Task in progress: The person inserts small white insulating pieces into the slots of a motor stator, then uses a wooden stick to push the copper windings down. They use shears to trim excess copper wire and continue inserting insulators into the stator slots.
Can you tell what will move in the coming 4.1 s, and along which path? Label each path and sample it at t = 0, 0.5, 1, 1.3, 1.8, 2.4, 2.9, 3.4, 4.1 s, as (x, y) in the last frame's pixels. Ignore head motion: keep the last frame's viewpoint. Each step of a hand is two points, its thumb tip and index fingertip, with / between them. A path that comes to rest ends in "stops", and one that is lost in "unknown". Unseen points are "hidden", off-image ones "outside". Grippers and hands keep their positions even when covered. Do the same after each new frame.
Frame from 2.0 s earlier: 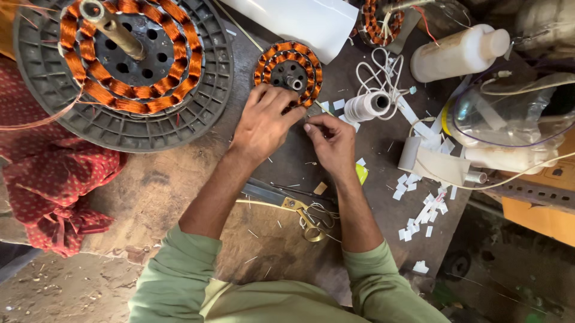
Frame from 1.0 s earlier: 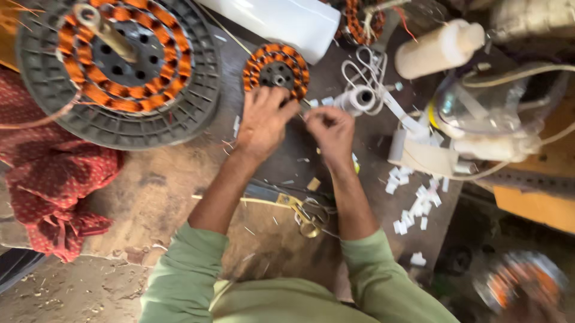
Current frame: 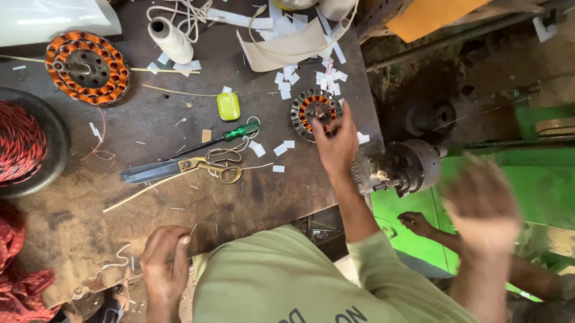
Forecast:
black stator with one ring of copper windings: (315, 115) (240, 225) (158, 252) (152, 254) (147, 248) (143, 245) (126, 248) outside outside
bunch of small white insulating pieces: (362, 138) (362, 138) (358, 138) (356, 138) (353, 137) (348, 133) (340, 133) (154, 196) (132, 195)
brass-handled shears: (186, 166) (186, 166) (186, 166) (186, 166) (186, 166) (186, 166) (186, 166) (148, 182) (162, 165)
green-handled screwdriver: (223, 138) (223, 138) (223, 138) (223, 138) (223, 138) (223, 138) (223, 138) (207, 162) (203, 141)
long thin wooden stick: (144, 190) (144, 190) (144, 190) (144, 190) (144, 190) (144, 190) (144, 190) (80, 213) (72, 222)
left hand: (187, 235)/(186, 231) (230, 245)/(222, 221) (163, 264)/(144, 260) (164, 258)/(141, 259) (164, 250)/(141, 255) (161, 246)/(142, 260) (152, 247)/(131, 255) (128, 267)/(100, 281) (116, 266)/(93, 267)
right hand: (314, 127)/(338, 111) (212, 191)/(215, 211) (339, 142)/(346, 119) (351, 141)/(358, 133) (359, 137)/(360, 127) (352, 132)/(349, 126) (346, 131)/(342, 127) (165, 188)/(154, 186) (151, 186)/(116, 180)

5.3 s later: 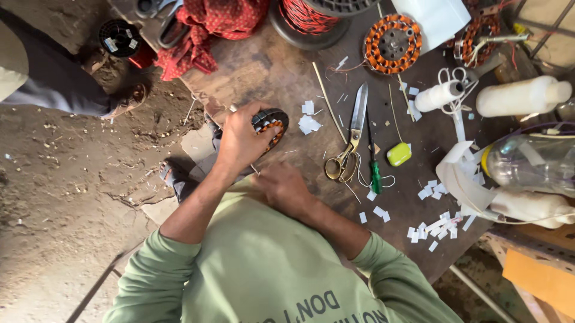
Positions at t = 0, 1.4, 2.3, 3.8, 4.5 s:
black stator with one ring of copper windings: (268, 128) (257, 122) stops
small white insulating piece: hidden hidden hidden (296, 132) (281, 135)
left hand: (276, 129)/(270, 111) (262, 112)/(253, 103) (265, 115)/(259, 107) (262, 112)/(257, 105) (265, 123)/(255, 94)
right hand: (265, 186)/(255, 176) (324, 120)/(324, 109) (269, 164)/(262, 157) (268, 165)/(285, 140) (281, 140)/(281, 133)

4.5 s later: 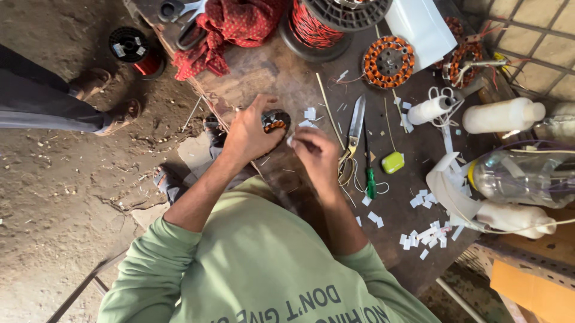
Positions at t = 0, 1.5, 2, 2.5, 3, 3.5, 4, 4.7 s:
small white insulating piece: hidden hidden (311, 142) (283, 120) hidden hidden hidden hidden
small white insulating piece: hidden (279, 159) (280, 154) (280, 154) (280, 154) (291, 149) (302, 144) (287, 122)
left hand: (279, 128)/(272, 102) (281, 118)/(275, 113) (284, 118)/(278, 112) (280, 130)/(276, 112) (277, 123)/(271, 117) (281, 133)/(268, 106) (276, 136)/(267, 105) (278, 133)/(272, 110)
right hand: (291, 146)/(291, 139) (265, 183)/(267, 170) (314, 141)/(315, 134) (284, 124)/(286, 121) (300, 136)/(299, 132) (267, 185)/(260, 175) (300, 145)/(300, 136) (291, 128)/(292, 124)

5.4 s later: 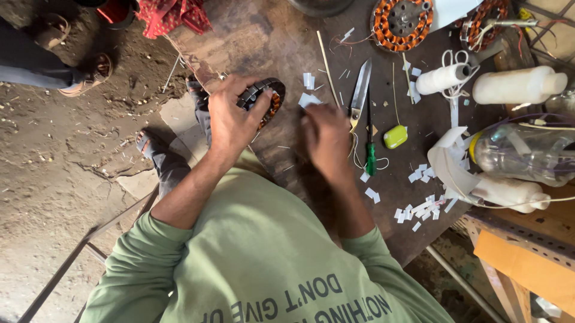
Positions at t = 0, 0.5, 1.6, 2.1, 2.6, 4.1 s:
small white insulating piece: hidden hidden hidden (281, 128) (293, 118) hidden
left hand: (267, 94)/(260, 84) (268, 93)/(263, 81) (267, 89)/(257, 79) (271, 84)/(264, 79) (275, 104)/(262, 73) (272, 90)/(264, 85)
right hand: (303, 120)/(308, 107) (252, 164)/(247, 156) (308, 92)/(305, 86) (259, 160)/(269, 137) (295, 122)/(293, 113) (268, 147)/(262, 140)

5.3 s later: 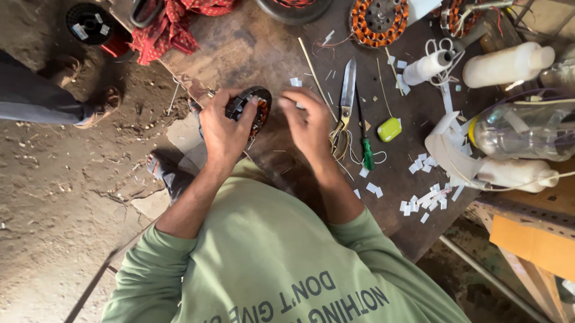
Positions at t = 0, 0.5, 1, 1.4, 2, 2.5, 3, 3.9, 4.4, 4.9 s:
black stator with one ring of copper windings: (251, 109) (251, 110) (250, 115) (247, 111) (244, 113) (239, 113) (240, 114) (245, 110) (254, 123) (250, 121)
small white insulating piece: hidden (255, 148) (281, 121) (254, 105) hidden hidden hidden hidden hidden hidden
small white insulating piece: hidden (335, 5) (335, 5) (335, 5) (335, 5) (325, 11) (316, 18) (269, 143) (283, 140) (296, 138)
left hand: (252, 101)/(242, 95) (251, 100)/(241, 96) (259, 113)/(240, 86) (253, 114)/(243, 98) (244, 104)/(236, 99) (240, 102)/(232, 98) (241, 102)/(233, 98) (247, 97)/(239, 94) (263, 115)/(250, 91) (257, 118)/(247, 99)
right hand: (280, 102)/(281, 95) (249, 169)/(247, 152) (281, 128)/(281, 117) (258, 110)/(258, 106) (334, 12)/(334, 3) outside (318, 16)/(320, 6) (254, 163)/(261, 144) (278, 160)/(272, 150) (293, 137)/(293, 129)

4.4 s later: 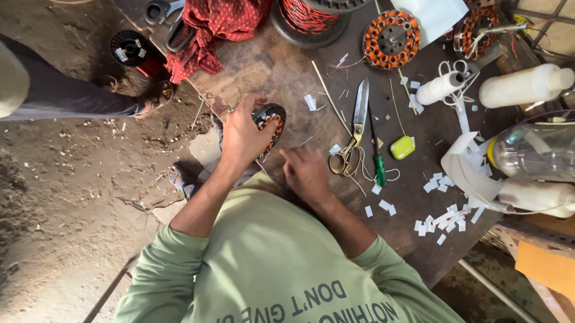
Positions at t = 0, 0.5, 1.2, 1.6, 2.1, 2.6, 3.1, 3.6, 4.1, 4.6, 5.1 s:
black stator with one ring of copper windings: (267, 127) (263, 124) (257, 121) (259, 120) (260, 120) (262, 123) (260, 116) (264, 123) (262, 119) (263, 123) (275, 118)
small white insulating piece: (292, 139) (305, 138) (247, 115) hidden hidden hidden hidden hidden hidden hidden hidden
small white insulating piece: hidden hidden hidden hidden (290, 109) (282, 109) (274, 108) hidden hidden hidden hidden
left hand: (276, 119)/(264, 96) (270, 122)/(261, 104) (264, 125)/(255, 108) (261, 115)/(250, 110) (259, 112)/(254, 107) (262, 114)/(254, 108) (267, 119)/(255, 101) (272, 120)/(257, 111) (254, 108)/(253, 106) (259, 111)/(255, 108) (277, 106)/(269, 100)
right hand: (289, 164)/(284, 153) (305, 143)/(305, 135) (267, 122)/(267, 119) (300, 108)/(296, 102) (274, 140)/(287, 111) (270, 170)/(265, 163) (278, 116)/(278, 109) (300, 113)/(299, 108) (519, 167)/(524, 161) (479, 146)/(485, 141) (468, 150)/(478, 148)

